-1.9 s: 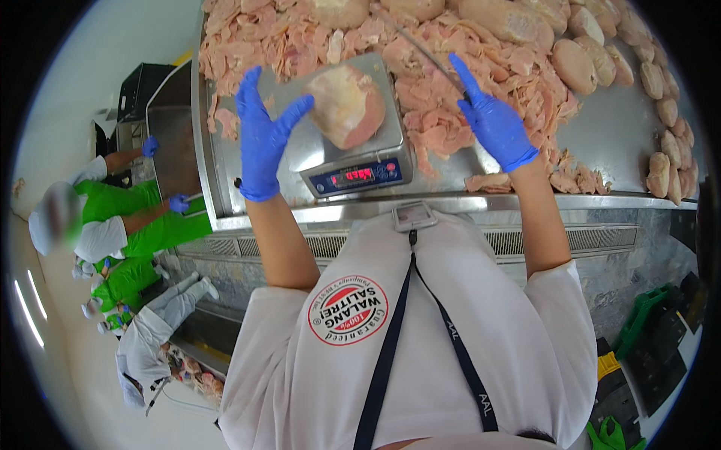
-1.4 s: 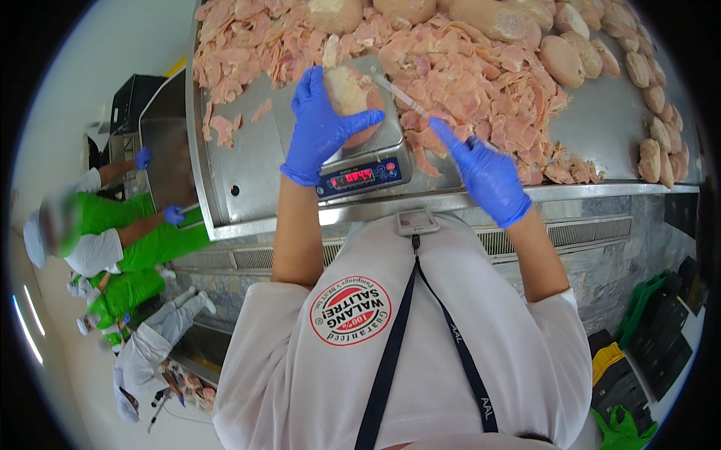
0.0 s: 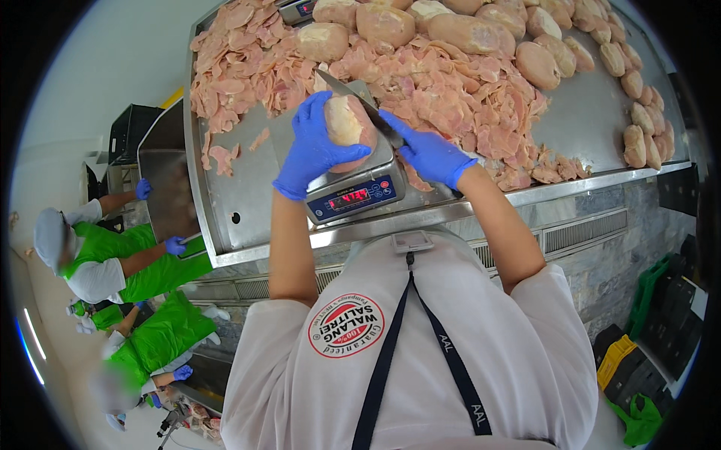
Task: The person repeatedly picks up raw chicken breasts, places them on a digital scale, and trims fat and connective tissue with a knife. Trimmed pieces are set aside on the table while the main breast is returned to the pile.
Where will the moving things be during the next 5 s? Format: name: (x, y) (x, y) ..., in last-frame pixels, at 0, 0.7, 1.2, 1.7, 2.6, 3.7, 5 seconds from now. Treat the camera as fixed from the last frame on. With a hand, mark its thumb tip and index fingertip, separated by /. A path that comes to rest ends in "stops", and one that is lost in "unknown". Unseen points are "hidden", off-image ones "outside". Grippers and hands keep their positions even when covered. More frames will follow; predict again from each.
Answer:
large black-handled knife: (360, 105) (338, 84) (382, 126) (443, 130) (443, 130) (443, 130) (332, 113)
chicken breast with pale fat patch: (348, 129) (348, 127) (341, 124) (332, 120) (157, 185) hidden hidden
round pink chicken breast: (537, 65) (537, 65) (537, 65) (537, 65) (537, 65) (391, 99) (331, 145)
left hand: (365, 152)/(327, 93) (368, 131)/(326, 96) (356, 116)/(311, 95) (275, 181)/(269, 165) (148, 210)/(150, 189) (336, 78)/(372, 73) (315, 159)/(300, 114)
right hand: (406, 146)/(385, 108) (378, 132)/(357, 92) (422, 169)/(411, 131) (413, 83)/(420, 59) (487, 54)/(506, 44) (429, 67)/(399, 35) (376, 155)/(395, 112)

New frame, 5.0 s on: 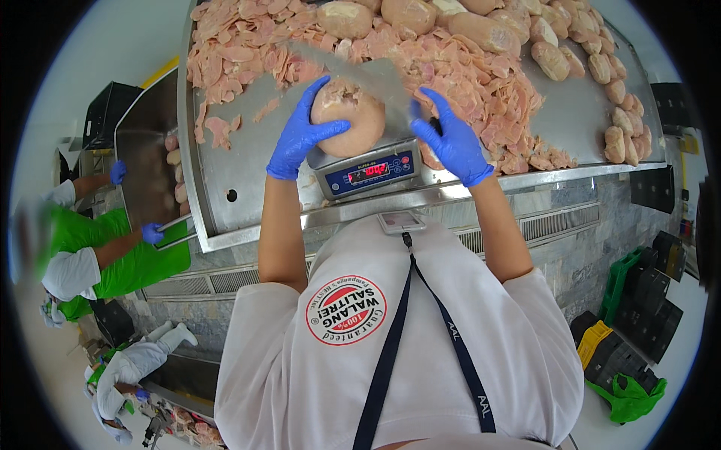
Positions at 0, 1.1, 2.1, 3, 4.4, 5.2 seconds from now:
large black-handled knife: (372, 81) (380, 97) (337, 81) (338, 129) (406, 58) (394, 38)
round pink chicken breast: (348, 118) (375, 119) (362, 126) (364, 105) (359, 95) (373, 94)
left hand: (348, 126)/(330, 80) (383, 123)/(358, 78) (366, 109)/(366, 73) (355, 126)/(353, 70) (370, 127)/(325, 79) (341, 136)/(329, 112)
right hand: (413, 127)/(429, 91) (430, 134)/(433, 92) (393, 118)/(390, 75) (395, 131)/(385, 82) (394, 95)/(398, 60) (423, 86)/(424, 57)

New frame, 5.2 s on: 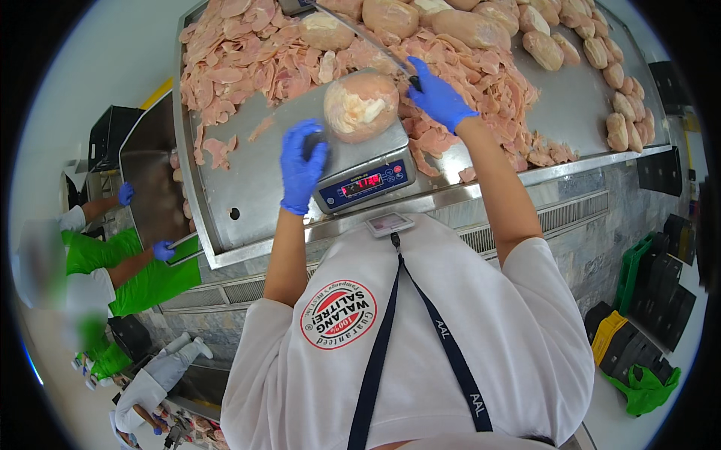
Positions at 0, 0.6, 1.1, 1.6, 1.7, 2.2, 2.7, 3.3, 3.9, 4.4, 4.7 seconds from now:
large black-handled knife: (377, 46) (416, 127) (376, 99) (382, 93) (386, 86) (371, 87) (358, 83) (377, 100) (399, 114) (360, 125) (347, 114)
round pink chicken breast: (360, 106) (359, 118) (361, 126) (351, 125) (351, 126) (352, 117) (351, 116) (346, 115) (361, 117) stops
left hand: (332, 150)/(318, 128) (368, 143)/(353, 96) (373, 138)/(361, 107) (359, 141)/(359, 110) (363, 144)/(361, 115) (369, 124)/(355, 99) (368, 119)/(352, 93) (360, 109)/(331, 83) (382, 134)/(341, 90) (382, 142)/(342, 93) (376, 144)/(340, 92)
right hand: (411, 93)/(410, 62) (462, 190)/(445, 150) (431, 150)/(401, 110) (428, 134)/(403, 100) (437, 135)/(414, 98) (407, 126)/(391, 91) (381, 126)/(370, 88) (399, 153)/(394, 107) (416, 150)/(414, 121) (397, 151)/(402, 115) (396, 133)/(394, 100)

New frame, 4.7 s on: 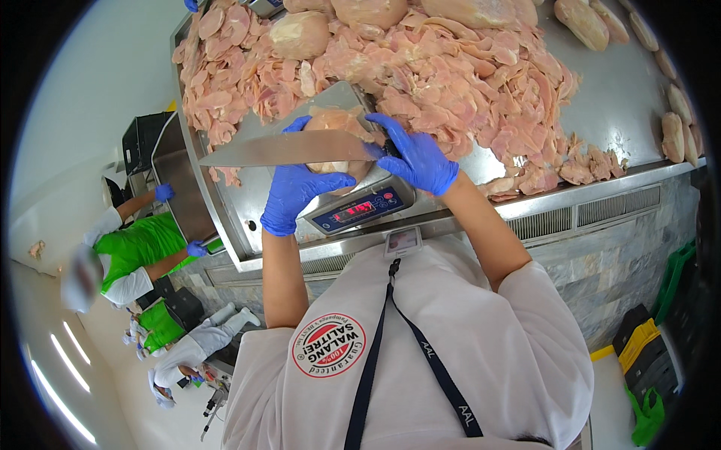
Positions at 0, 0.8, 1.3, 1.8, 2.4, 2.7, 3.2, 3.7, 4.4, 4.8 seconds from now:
large black-handled knife: (315, 147) (290, 99) (383, 96) (371, 118) (338, 100) (308, 99) (353, 95) (334, 163) (285, 123) (492, 87)
round pink chicken breast: (338, 141) (336, 147) (342, 138) (336, 134) (337, 132) (335, 129) (334, 121) (343, 120) (341, 122) (333, 127)
left hand: (352, 178)/(310, 118) (340, 187)/(316, 114) (352, 159)/(308, 113) (349, 162)/(290, 127) (350, 175)/(293, 125) (334, 178)/(285, 126) (341, 153)/(308, 99) (337, 162)/(310, 102) (345, 162)/(311, 102) (268, 155)/(225, 111)
right hand: (375, 163)/(374, 116) (344, 120)/(338, 91) (426, 151)/(421, 120) (436, 168)/(412, 131) (431, 116)/(379, 98) (385, 104)/(345, 90) (401, 158)/(398, 125) (386, 201)/(401, 160) (345, 155)/(355, 108) (474, 126)/(498, 102)

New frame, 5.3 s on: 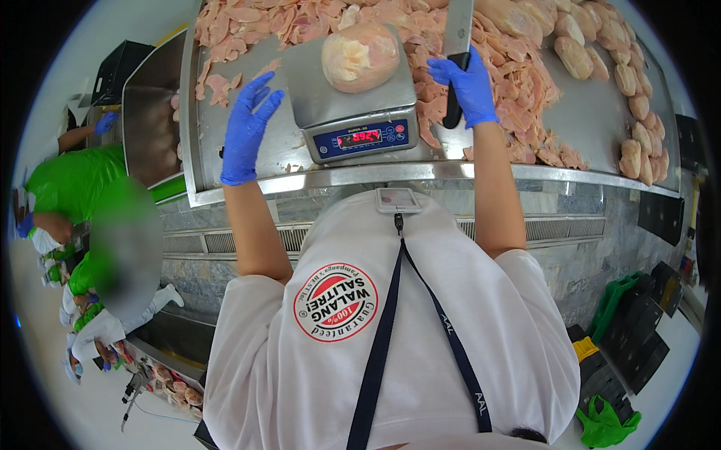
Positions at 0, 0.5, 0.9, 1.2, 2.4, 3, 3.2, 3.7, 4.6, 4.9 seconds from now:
large black-handled knife: (457, 39) (401, 7) (466, 27) (481, 23) (472, 28) stops
round pink chicken breast: (360, 57) (360, 57) (360, 57) (360, 57) (215, 174) (99, 210) (99, 210) hidden hidden hidden
chicken breast with white fat streaks: (572, 58) (572, 58) (572, 58) (572, 58) (572, 58) (572, 58) (572, 58) (572, 58) (575, 90) (561, 128)
left hand: (281, 96)/(273, 76) (309, 115)/(291, 96) (335, 104)/(294, 91) (261, 144)/(243, 136) (207, 178)/(216, 154) (151, 143)/(156, 124) (237, 131)/(232, 118) (295, 98)/(281, 81) (537, 137)/(533, 128) (559, 128)/(543, 115)
right hand: (438, 57)/(446, 51) (395, 37)/(397, 28) (475, 49)/(485, 28) (477, 32)/(488, 19) (227, 154)/(221, 122) (293, 109)/(288, 97) (302, 110)/(295, 94) (550, 88)/(561, 81) (574, 76)/(568, 70) (559, 116)/(548, 111)

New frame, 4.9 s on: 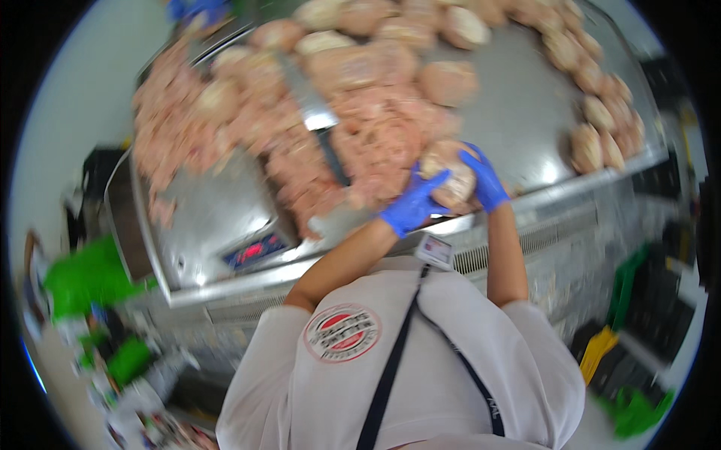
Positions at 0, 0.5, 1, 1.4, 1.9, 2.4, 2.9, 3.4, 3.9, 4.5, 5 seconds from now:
large black-handled knife: (314, 112) (314, 112) (314, 112) (314, 112) (314, 112) (314, 112) (346, 87) (250, 154) (237, 154) (212, 216) (203, 192)
chicken breast with white fat streaks: (449, 174) (239, 209) (207, 208) (207, 208) (203, 210) (203, 227) (191, 234) (192, 229) (198, 225) (208, 218) (198, 225)
left hand: (447, 175)/(439, 157) (215, 194)/(220, 179) (152, 225)/(155, 199) (165, 228)/(171, 206) (203, 210)/(200, 192) (193, 221)/(190, 202) (204, 237)/(187, 205) (213, 225)/(190, 200) (225, 223)/(192, 193) (229, 221)/(206, 180) (215, 220)/(209, 178)
right hand: (460, 151)/(455, 144) (260, 184)/(272, 160) (272, 128)/(274, 120) (267, 135)/(272, 126) (223, 195)/(233, 163) (290, 159)/(282, 139) (358, 122)/(373, 90) (254, 212)/(276, 177) (251, 189)/(258, 162) (232, 234)/(238, 188) (220, 219)/(237, 182)

